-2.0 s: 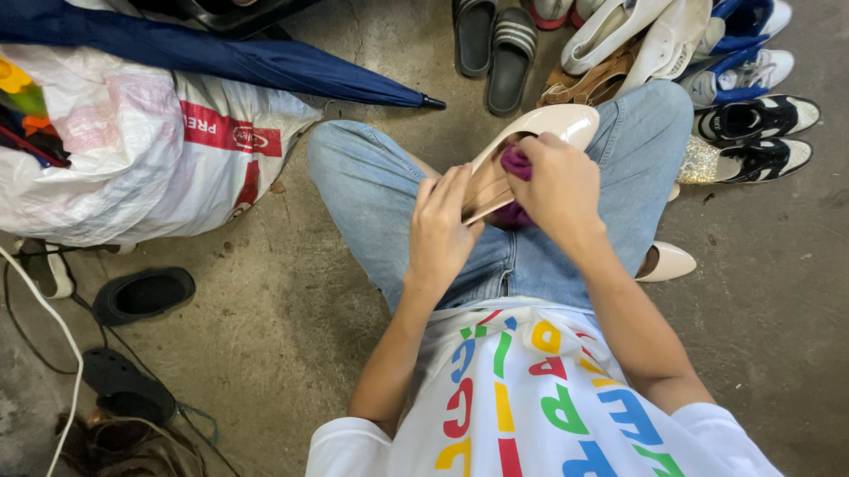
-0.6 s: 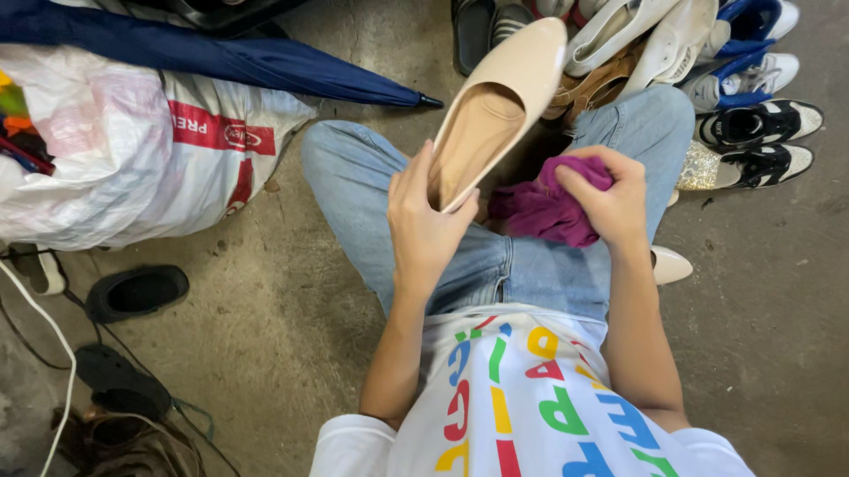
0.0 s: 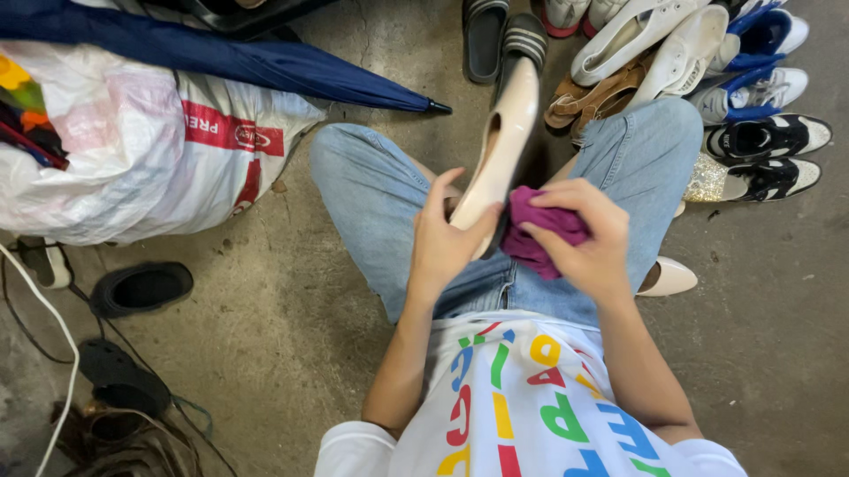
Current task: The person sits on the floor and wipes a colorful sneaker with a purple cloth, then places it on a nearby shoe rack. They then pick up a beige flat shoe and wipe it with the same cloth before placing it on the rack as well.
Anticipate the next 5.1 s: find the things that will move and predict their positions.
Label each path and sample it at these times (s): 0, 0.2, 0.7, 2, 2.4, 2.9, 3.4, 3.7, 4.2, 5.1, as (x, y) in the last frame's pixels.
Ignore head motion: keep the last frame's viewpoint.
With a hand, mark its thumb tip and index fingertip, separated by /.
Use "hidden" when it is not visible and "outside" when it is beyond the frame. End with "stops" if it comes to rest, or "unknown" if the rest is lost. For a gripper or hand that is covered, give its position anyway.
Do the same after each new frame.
beige pointed flat shoe: (496, 156) (514, 181) (497, 169) (506, 184) (498, 183) (519, 191) (535, 200) (537, 204) (538, 193) (511, 159)
purple cloth: (541, 228) (543, 198) (512, 199) (530, 204) (528, 212) (537, 213) (556, 220) (558, 223) (554, 218) (520, 192)
left hand: (498, 211)/(466, 173) (514, 231)/(493, 192) (511, 222)/(487, 189) (510, 205)/(505, 177) (507, 204)/(493, 202) (518, 208)/(504, 185) (521, 246)/(537, 201) (522, 257)/(545, 230) (523, 250)/(543, 224) (501, 226)/(503, 186)
right hand: (530, 220)/(543, 200) (535, 175)/(546, 160) (489, 199)/(495, 178) (514, 193)/(526, 156) (509, 190)/(521, 155) (519, 192)/(538, 158) (538, 185)/(564, 157) (541, 187)/(567, 158) (541, 187)/(561, 156) (512, 200)/(516, 172)

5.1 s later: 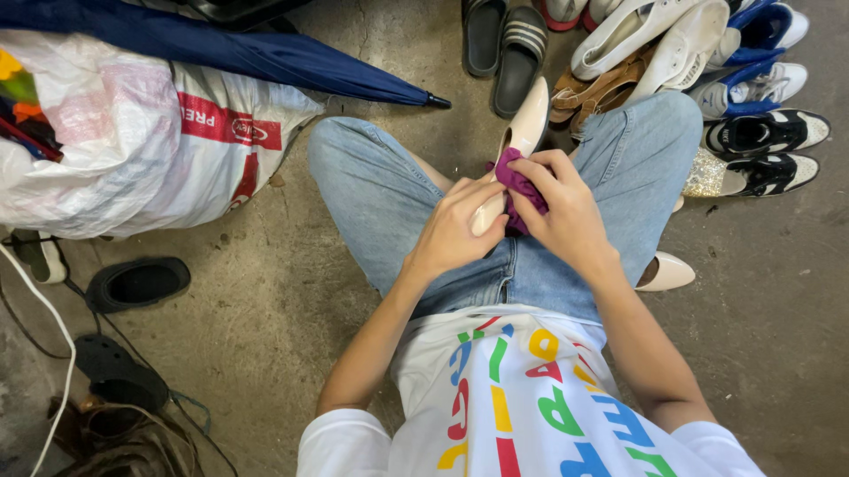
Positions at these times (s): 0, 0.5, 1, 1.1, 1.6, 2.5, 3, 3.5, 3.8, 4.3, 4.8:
beige pointed flat shoe: (512, 152) (514, 154) (512, 154) (513, 156) (510, 175) (542, 144) (533, 176) (538, 236) (548, 256) (542, 213) (468, 142)
purple cloth: (520, 186) (530, 189) (535, 193) (544, 195) (549, 197) (554, 218) (564, 216) (574, 222) (573, 230) (620, 181) (602, 170)
left hand: (501, 220)/(503, 179) (507, 227)/(511, 192) (511, 229)/(518, 208) (508, 229)/(518, 204) (506, 239)/(523, 220) (531, 247)/(571, 211) (526, 230)/(542, 191) (514, 221)/(553, 208) (525, 236)/(555, 235) (515, 204)/(536, 180) (426, 159)/(433, 138)
right hand: (513, 193)/(517, 165) (530, 183)/(532, 162) (531, 180)/(533, 161) (542, 172)/(546, 152) (548, 172)/(552, 154) (563, 181)/(541, 150) (537, 210)/(534, 160) (548, 250)/(526, 206) (558, 268)/(527, 221) (630, 168)/(643, 127) (613, 177)/(636, 144)

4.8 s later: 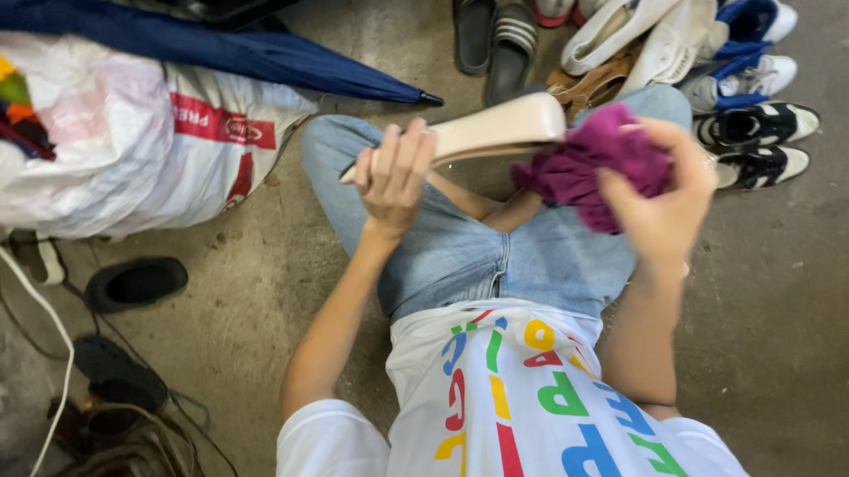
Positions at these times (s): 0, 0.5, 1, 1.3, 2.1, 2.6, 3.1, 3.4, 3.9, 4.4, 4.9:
beige pointed flat shoe: (464, 138) (466, 189) (467, 171) (481, 175) (477, 167) (493, 177) (500, 140) (525, 179) (537, 184) (557, 154) (562, 169)
purple cloth: (597, 166) (484, 190) (526, 174) (494, 185) (554, 169) (557, 194) (558, 202) (610, 216) (582, 238) (582, 216) (591, 229)
left hand: (422, 155)/(430, 133) (442, 203)/(449, 183) (430, 195)/(445, 171) (453, 193)/(465, 171) (438, 185)/(451, 164) (448, 185)/(466, 160) (464, 197)/(434, 120) (479, 230)/(479, 144) (483, 243)/(492, 146) (537, 227)/(522, 125) (529, 223)/(521, 128)
right hand: (608, 173)/(631, 139) (479, 210)/(481, 167) (529, 157)/(531, 132) (503, 172)/(504, 143) (554, 157)/(564, 133) (573, 174)/(583, 149) (577, 191)/(593, 139) (603, 213)/(645, 106) (609, 201)/(620, 141) (628, 159)/(624, 131) (634, 171)/(628, 135)

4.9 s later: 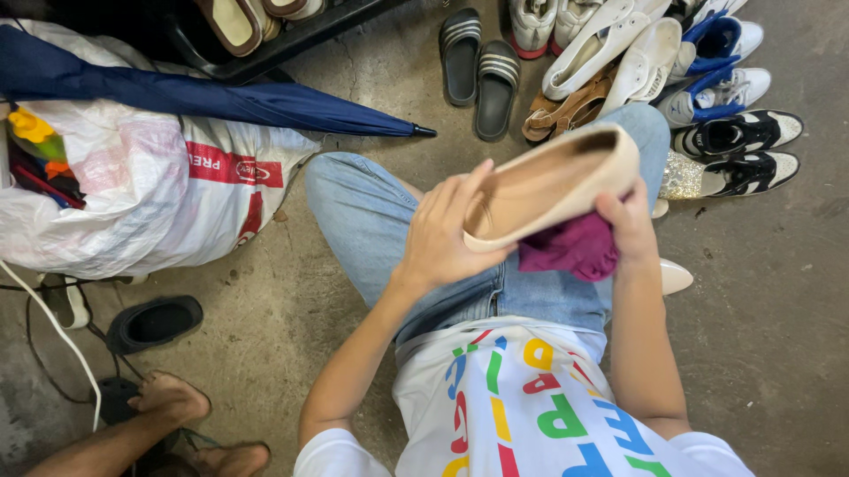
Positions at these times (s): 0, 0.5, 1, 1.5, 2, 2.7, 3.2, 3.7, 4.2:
beige pointed flat shoe: (533, 192) (465, 170) (463, 190) (467, 187) (461, 178) (462, 183) (466, 185) (469, 193) (474, 192)
purple cloth: (570, 246) (591, 189) (488, 185) (524, 174) (521, 177) (529, 183) (514, 180) (493, 193) (502, 200)
left hand: (506, 245)/(486, 159) (441, 187)/(453, 163) (461, 207)/(470, 189) (447, 203)/(458, 179) (439, 196)/(452, 172) (443, 196)/(453, 173) (442, 203)/(454, 182) (461, 207)/(473, 183) (463, 209)/(473, 186)
right hand: (601, 189)/(594, 157) (577, 219)/(623, 154) (483, 205)/(488, 169) (524, 176)/(528, 149) (518, 178)/(517, 149) (534, 164)/(535, 140) (517, 174)/(516, 151) (495, 192)/(492, 172) (504, 197)/(501, 173)

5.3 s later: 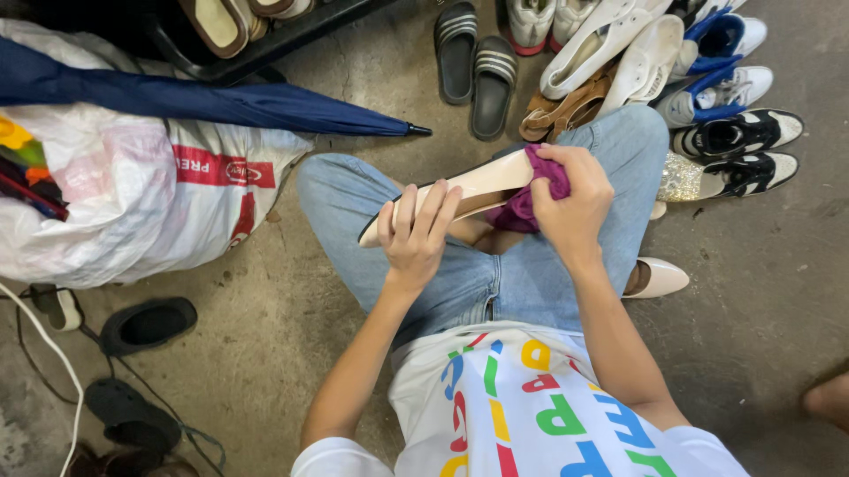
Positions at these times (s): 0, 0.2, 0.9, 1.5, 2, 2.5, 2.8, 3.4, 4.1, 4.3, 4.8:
beige pointed flat shoe: (464, 193) (470, 193) (466, 179) (481, 171) (483, 203) (489, 177) (476, 203) (462, 179) (477, 231) (477, 239) (418, 208)
purple cloth: (536, 188) (524, 185) (551, 181) (534, 191) (521, 181) (463, 207) (518, 175) (516, 240) (533, 273) (527, 276) (509, 192)
left hand: (439, 208)/(456, 184) (457, 210)/(469, 185) (440, 197)/(434, 165) (477, 227)/(455, 163) (486, 236)/(477, 182) (479, 233)/(464, 176) (482, 227)/(471, 189) (487, 208)/(470, 168) (507, 267)/(541, 217) (502, 262)/(539, 216) (446, 217)/(431, 162)
right hand: (542, 174)/(541, 152) (515, 185)/(513, 167) (560, 163)/(564, 140) (539, 193)/(543, 155) (524, 186)/(519, 148) (475, 223)/(463, 185) (511, 179)/(514, 145) (504, 207)/(493, 179) (524, 203)/(504, 198) (519, 204)/(500, 195) (509, 193)/(514, 160)

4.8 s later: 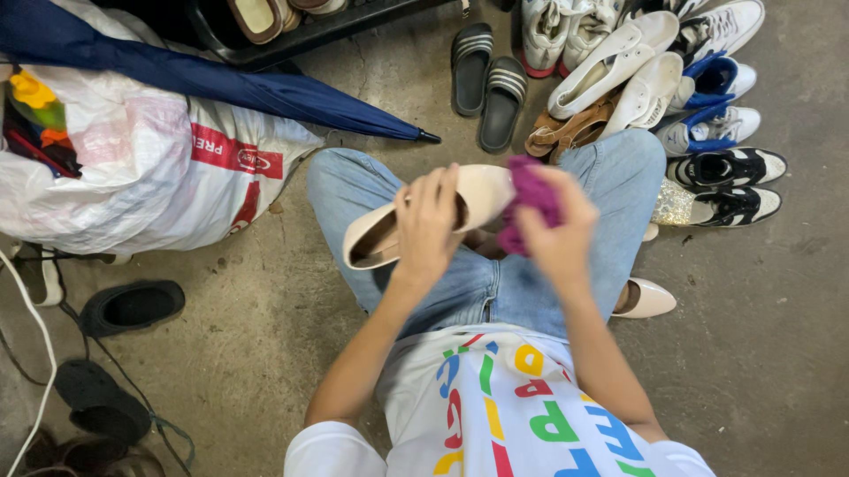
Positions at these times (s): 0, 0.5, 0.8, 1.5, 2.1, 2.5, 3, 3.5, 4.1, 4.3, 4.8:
beige pointed flat shoe: (435, 215) (435, 227) (428, 220) (441, 216) (445, 222) (442, 220) (429, 194) (442, 179) (478, 171) (478, 157) (460, 149)
purple cloth: (531, 201) (495, 189) (490, 186) (487, 205) (480, 211) (510, 198) (439, 187) stops
left hand: (460, 226)/(452, 171) (460, 226)/(456, 179) (455, 227)/(436, 172) (467, 203)/(463, 160) (470, 217)/(459, 170) (475, 226)/(451, 171) (461, 176)/(407, 114) (470, 186)/(437, 137) (479, 267)/(479, 247) (474, 266)/(478, 253) (467, 292)/(472, 276)
right hand: (525, 206)/(532, 175) (489, 187)/(494, 164) (486, 198)/(493, 169) (488, 212)/(483, 176) (483, 223)/(472, 190) (513, 210)/(510, 172) (441, 292)/(438, 248) (461, 276)/(463, 269) (487, 269)/(494, 256) (488, 274)/(492, 247) (479, 289)/(478, 259)

